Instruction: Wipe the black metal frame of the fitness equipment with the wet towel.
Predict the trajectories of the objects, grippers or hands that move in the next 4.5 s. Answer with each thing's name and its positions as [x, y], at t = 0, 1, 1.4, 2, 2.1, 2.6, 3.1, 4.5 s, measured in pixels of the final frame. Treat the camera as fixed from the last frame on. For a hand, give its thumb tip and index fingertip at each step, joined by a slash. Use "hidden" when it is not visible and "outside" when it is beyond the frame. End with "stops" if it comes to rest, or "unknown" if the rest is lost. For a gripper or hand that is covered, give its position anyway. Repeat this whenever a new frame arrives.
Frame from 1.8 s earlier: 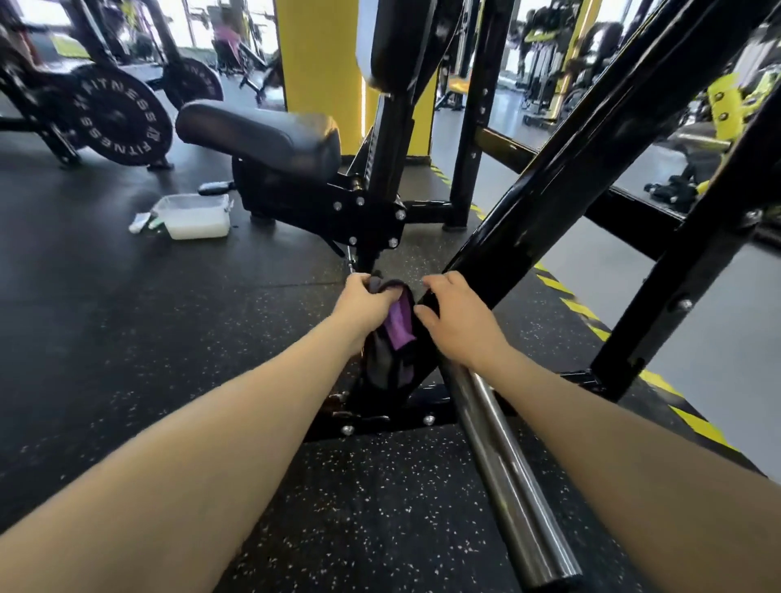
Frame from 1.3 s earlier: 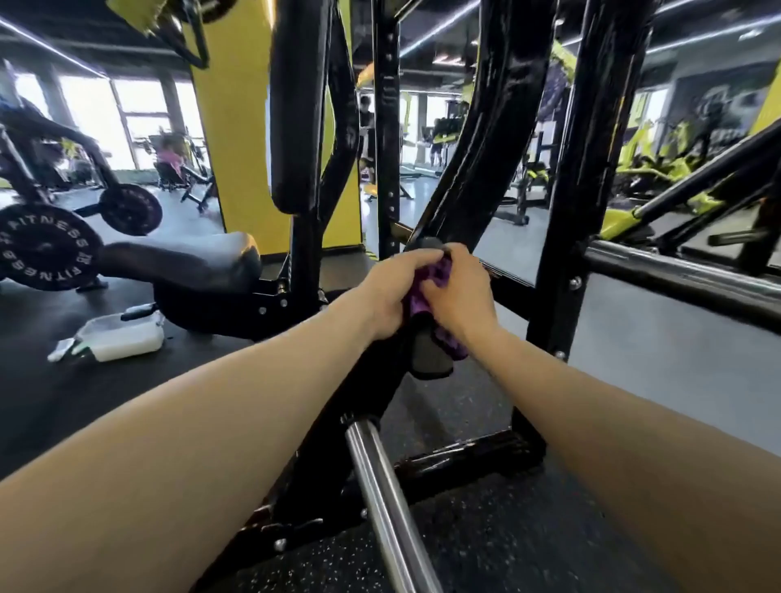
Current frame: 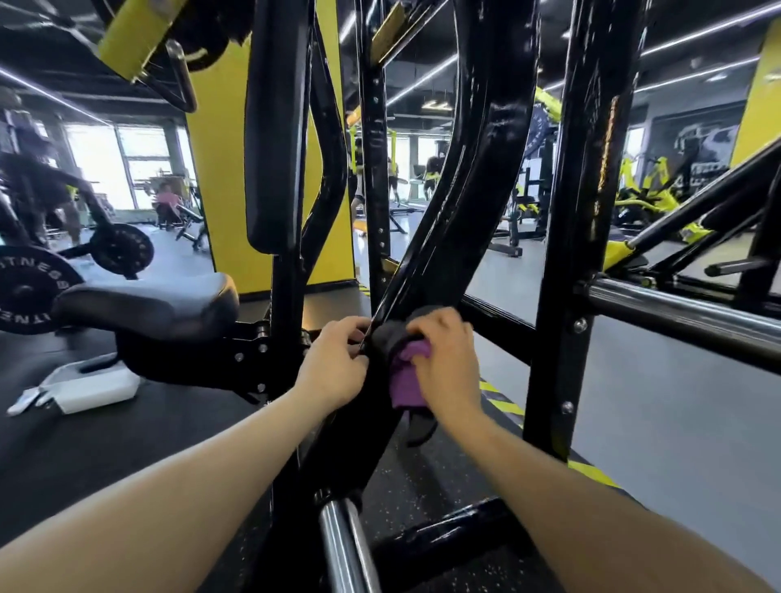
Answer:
purple and gray towel: [409, 373] [413, 339] [370, 431] [415, 375] [397, 399] [360, 418] [384, 480] [343, 446]
left hand: [363, 355]/[374, 322] [354, 376]/[374, 334] [332, 469]/[333, 418] [346, 501]/[321, 415] [345, 500]/[319, 415] [346, 502]/[322, 422] [343, 500]/[314, 428] [342, 500]/[320, 434]
right hand: [423, 349]/[407, 329] [418, 346]/[410, 307] [382, 441]/[359, 411] [425, 389]/[413, 352] [398, 418]/[382, 383] [364, 427]/[351, 404] [407, 464]/[393, 438] [359, 461]/[342, 434]

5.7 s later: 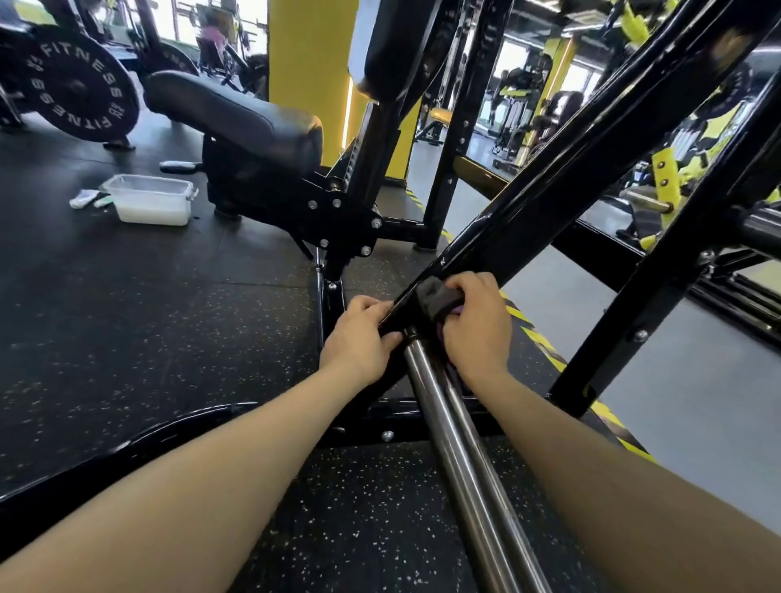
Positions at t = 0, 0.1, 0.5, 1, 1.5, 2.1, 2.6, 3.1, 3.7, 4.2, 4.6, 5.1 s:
purple and gray towel: [439, 301] [399, 290] [350, 326] [322, 385] [202, 432] [227, 419] [154, 444] [165, 439] [59, 496] [87, 481] [134, 452] [78, 488]
left hand: [397, 329]/[390, 292] [355, 330]/[351, 303] [269, 368]/[270, 345] [235, 399]/[238, 375] [171, 449]/[169, 407] [171, 449]/[166, 408] [73, 504]/[70, 450] outside outside outside outside outside
right hand: [456, 311]/[445, 289] [419, 300]/[405, 273] [369, 313]/[364, 289] [307, 396]/[308, 396] [198, 423]/[212, 395] [217, 383]/[232, 399] [113, 433]/[138, 413] [123, 425]/[150, 412] outside/[27, 457] [40, 475]/[65, 447] [94, 442]/[125, 412] [60, 500]/[17, 470]

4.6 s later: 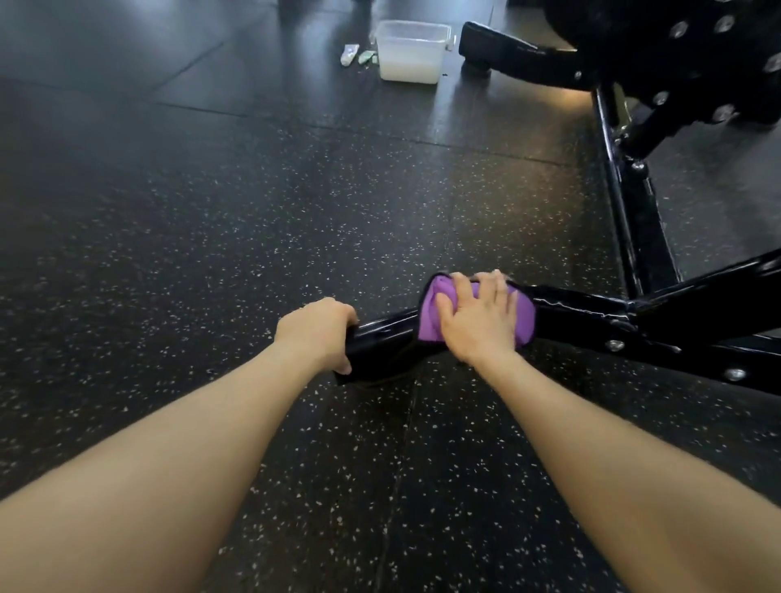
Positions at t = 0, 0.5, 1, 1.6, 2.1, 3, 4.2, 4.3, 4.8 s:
purple and gray towel: [471, 309] [438, 327] [456, 320] [543, 311] [434, 364] [493, 286] outside outside outside
left hand: [348, 370]/[354, 326] [311, 368]/[314, 334] [345, 314]/[363, 306] [459, 313]/[466, 287] [401, 316]/[408, 300] [462, 221]/[455, 224] outside outside outside
right hand: [446, 291]/[458, 269] [426, 333]/[397, 299] [444, 305]/[425, 276] [564, 317]/[552, 278] [460, 364]/[447, 351] [503, 275]/[506, 243] outside outside outside

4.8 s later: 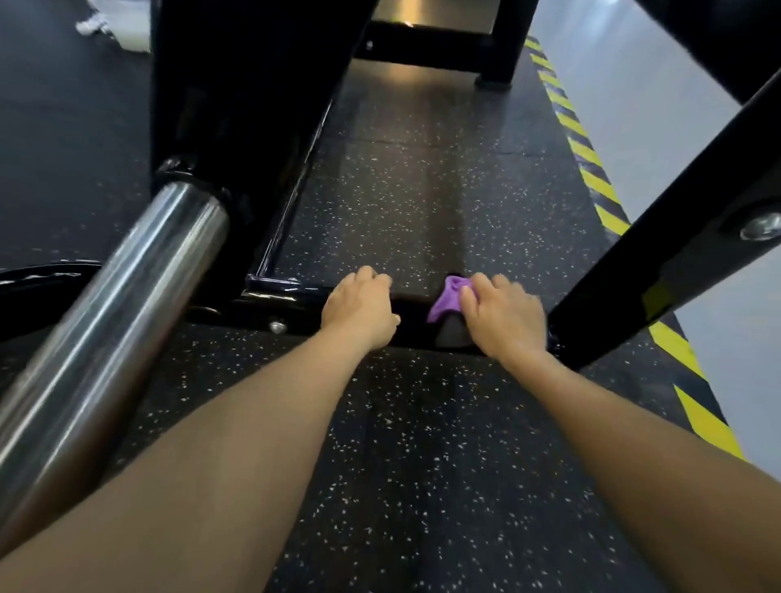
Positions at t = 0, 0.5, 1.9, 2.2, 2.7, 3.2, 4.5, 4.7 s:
purple and gray towel: [459, 311] [474, 317] [342, 298] [408, 312] [423, 315] [407, 316] [502, 346] [494, 335]
left hand: [395, 312]/[388, 277] [401, 311]/[393, 280] [284, 304]/[278, 282] [284, 315]/[290, 272] [284, 314]/[290, 281] [345, 325]/[345, 279] [373, 331]/[385, 282] [374, 333]/[385, 282]
right hand: [467, 285]/[475, 291] [479, 300]/[485, 286] [303, 302]/[286, 262] [412, 335]/[373, 313] [428, 336]/[389, 308] [401, 333]/[368, 310] [499, 371]/[488, 347] [497, 357]/[489, 332]

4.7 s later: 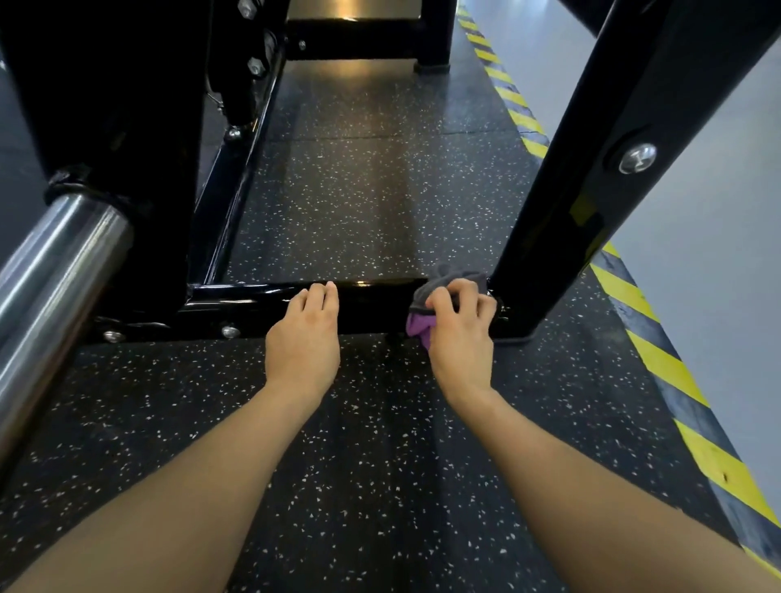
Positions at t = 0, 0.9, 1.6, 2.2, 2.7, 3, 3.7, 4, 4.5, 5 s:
purple and gray towel: [439, 306] [386, 355] [385, 405] hidden hidden hidden hidden hidden hidden hidden
left hand: [322, 322]/[324, 270] [320, 329]/[329, 281] [311, 337]/[343, 300] unknown
right hand: [445, 326]/[433, 303] [393, 349]/[375, 335] [404, 384]/[386, 352] unknown

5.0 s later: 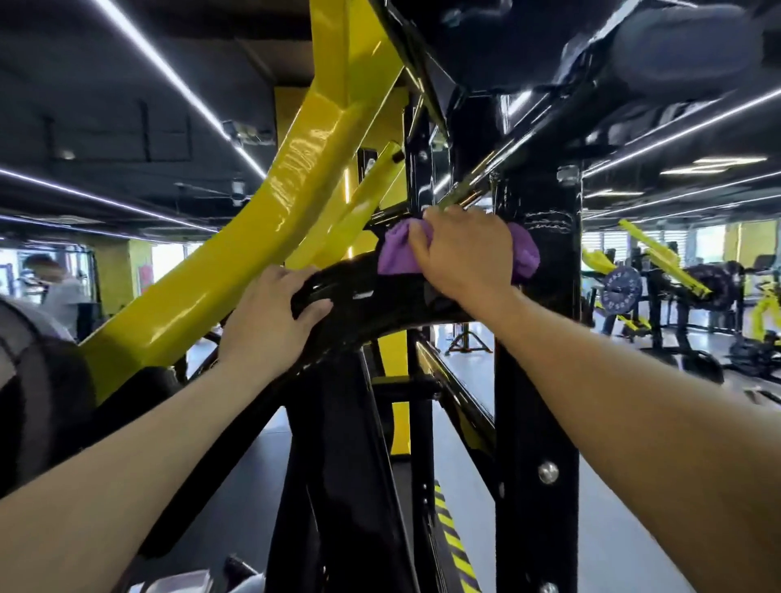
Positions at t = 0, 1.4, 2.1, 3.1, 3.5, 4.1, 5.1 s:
purple and gray towel: [445, 249] [419, 281] [340, 306] [328, 300] [297, 321] [285, 334] [218, 391]
left hand: [328, 295]/[313, 263] [297, 319]/[281, 277] [277, 325]/[278, 286] [385, 281]/[365, 249] [346, 295]/[323, 264] [341, 310]/[303, 266] [275, 377]/[235, 329]
right hand: [419, 217]/[437, 225] [370, 272]/[392, 227] [304, 305]/[294, 262] [417, 277]/[402, 245] [398, 289]/[388, 266] [398, 279]/[385, 250] [290, 329]/[285, 314]

